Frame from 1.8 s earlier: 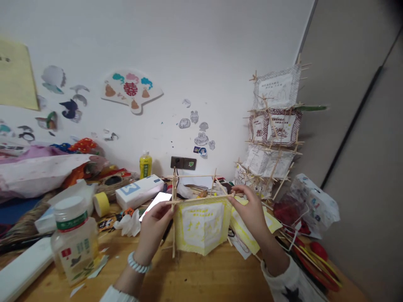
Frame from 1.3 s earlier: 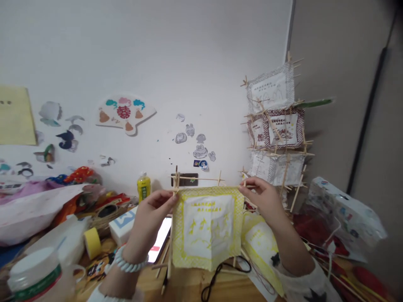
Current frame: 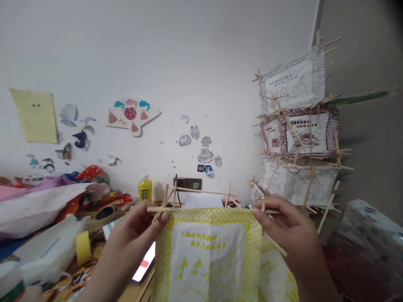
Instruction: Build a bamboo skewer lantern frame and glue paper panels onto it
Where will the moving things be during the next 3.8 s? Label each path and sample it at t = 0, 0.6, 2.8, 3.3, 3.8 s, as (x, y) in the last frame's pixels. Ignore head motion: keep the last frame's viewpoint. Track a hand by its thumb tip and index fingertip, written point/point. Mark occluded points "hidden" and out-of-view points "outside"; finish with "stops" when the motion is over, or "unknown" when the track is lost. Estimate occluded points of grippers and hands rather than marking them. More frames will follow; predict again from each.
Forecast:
bamboo skewer lantern frame: (201, 206) (178, 198) hidden (155, 235) (183, 233)
yellow-bordered paper panel: (209, 260) (181, 250) outside stops
yellow hot glue gun: hidden hidden (225, 208) (271, 205) (272, 252)
left hand: (172, 215)/(164, 225) (149, 206)/(147, 223) unknown
right hand: (255, 210)/(255, 212) (235, 212)/(237, 199) (227, 217)/(226, 216) (267, 206)/(262, 214) (257, 250)/(261, 266)

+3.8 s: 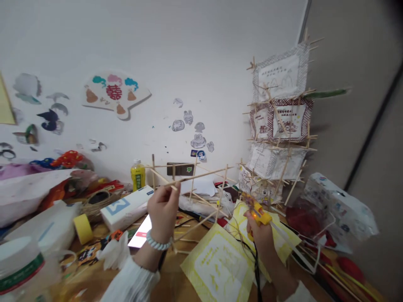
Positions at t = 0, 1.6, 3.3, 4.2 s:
yellow hot glue gun: (257, 211) (214, 202) (278, 179) (259, 187)
left hand: (177, 184)/(177, 196) (179, 186)/(174, 172) unknown
right hand: (246, 212)/(248, 223) (204, 204)/(205, 201) (270, 175)/(260, 180) (248, 184)/(243, 186)

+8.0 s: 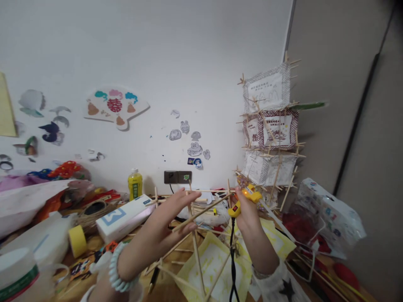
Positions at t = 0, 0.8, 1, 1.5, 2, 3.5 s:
bamboo skewer lantern frame: (196, 235) (203, 215) (198, 204) (185, 228) (179, 220) (187, 173)
yellow hot glue gun: (247, 192) (254, 191) (247, 192) (230, 194) (249, 204) (261, 185)
left hand: (193, 223)/(200, 195) (177, 190)/(163, 173) (207, 216)/(210, 193) (203, 207)/(202, 194) (187, 198)/(184, 188) (144, 183)/(137, 192)
right hand: (235, 185)/(238, 188) (239, 186)/(244, 184) (231, 189)/(236, 184) (219, 196)/(215, 192) (238, 204)/(230, 209) (253, 183)/(248, 177)

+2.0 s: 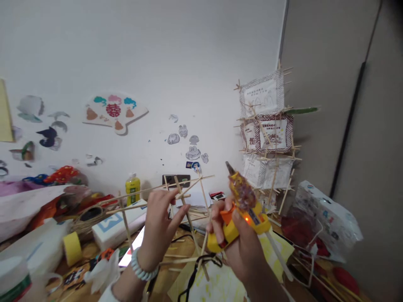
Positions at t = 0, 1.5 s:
bamboo skewer lantern frame: (176, 225) (185, 178)
yellow hot glue gun: (244, 208) (258, 189)
left hand: (184, 203)/(182, 192) (141, 188)/(135, 197)
right hand: (233, 208)/(226, 214) (250, 187)/(245, 181)

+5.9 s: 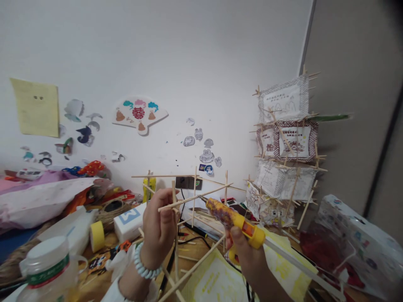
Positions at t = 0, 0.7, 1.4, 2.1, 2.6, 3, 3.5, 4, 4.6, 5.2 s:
bamboo skewer lantern frame: (186, 226) (181, 226) (180, 225) (179, 225) (179, 224) (179, 224) (177, 225) (165, 224) (154, 220) (147, 220)
yellow-bordered paper panel: (214, 281) (214, 281) (214, 281) (214, 281) (214, 281) (214, 281) (214, 281) (214, 281) (214, 281) outside
yellow hot glue gun: (234, 223) (243, 218) (242, 217) (247, 214) (248, 210) (249, 209) (248, 209) (282, 223) (240, 222) (232, 227)
left hand: (167, 209)/(178, 197) (157, 209)/(172, 194) (153, 212)/(170, 194) (148, 211)/(165, 191) (147, 211)/(163, 190) (146, 211)/(163, 190) (145, 211)/(162, 191) (136, 200)/(150, 182) (118, 199)/(140, 180) (113, 198)/(135, 181)
right hand: (230, 225)/(227, 238) (239, 216)/(228, 232) (236, 215)/(231, 224) (241, 208)/(237, 225) (243, 203)/(235, 223) (246, 204)/(239, 227) (240, 201)/(239, 223) (262, 222)/(261, 221) (246, 233)/(243, 225) (213, 252)/(213, 243)

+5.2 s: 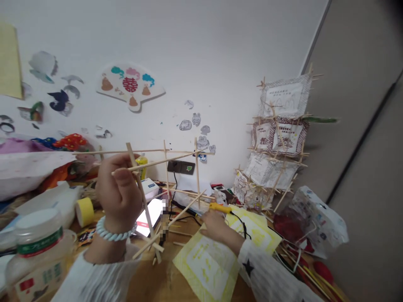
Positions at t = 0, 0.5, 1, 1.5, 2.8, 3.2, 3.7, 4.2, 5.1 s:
bamboo skewer lantern frame: (164, 193) (183, 205) (211, 247) (211, 232) stops
yellow-bordered paper panel: (208, 264) (210, 295) hidden hidden hidden hidden hidden hidden hidden
left hand: (120, 171)/(138, 158) (153, 180)/(165, 169) (168, 238)/(180, 226) outside/(165, 282) (187, 260)/(178, 261) (186, 254)/(177, 262) (186, 261)/(176, 270) (189, 257)/(179, 266) (187, 251)/(180, 263)
right hand: (202, 228)/(202, 222) (213, 271)/(212, 274) unknown

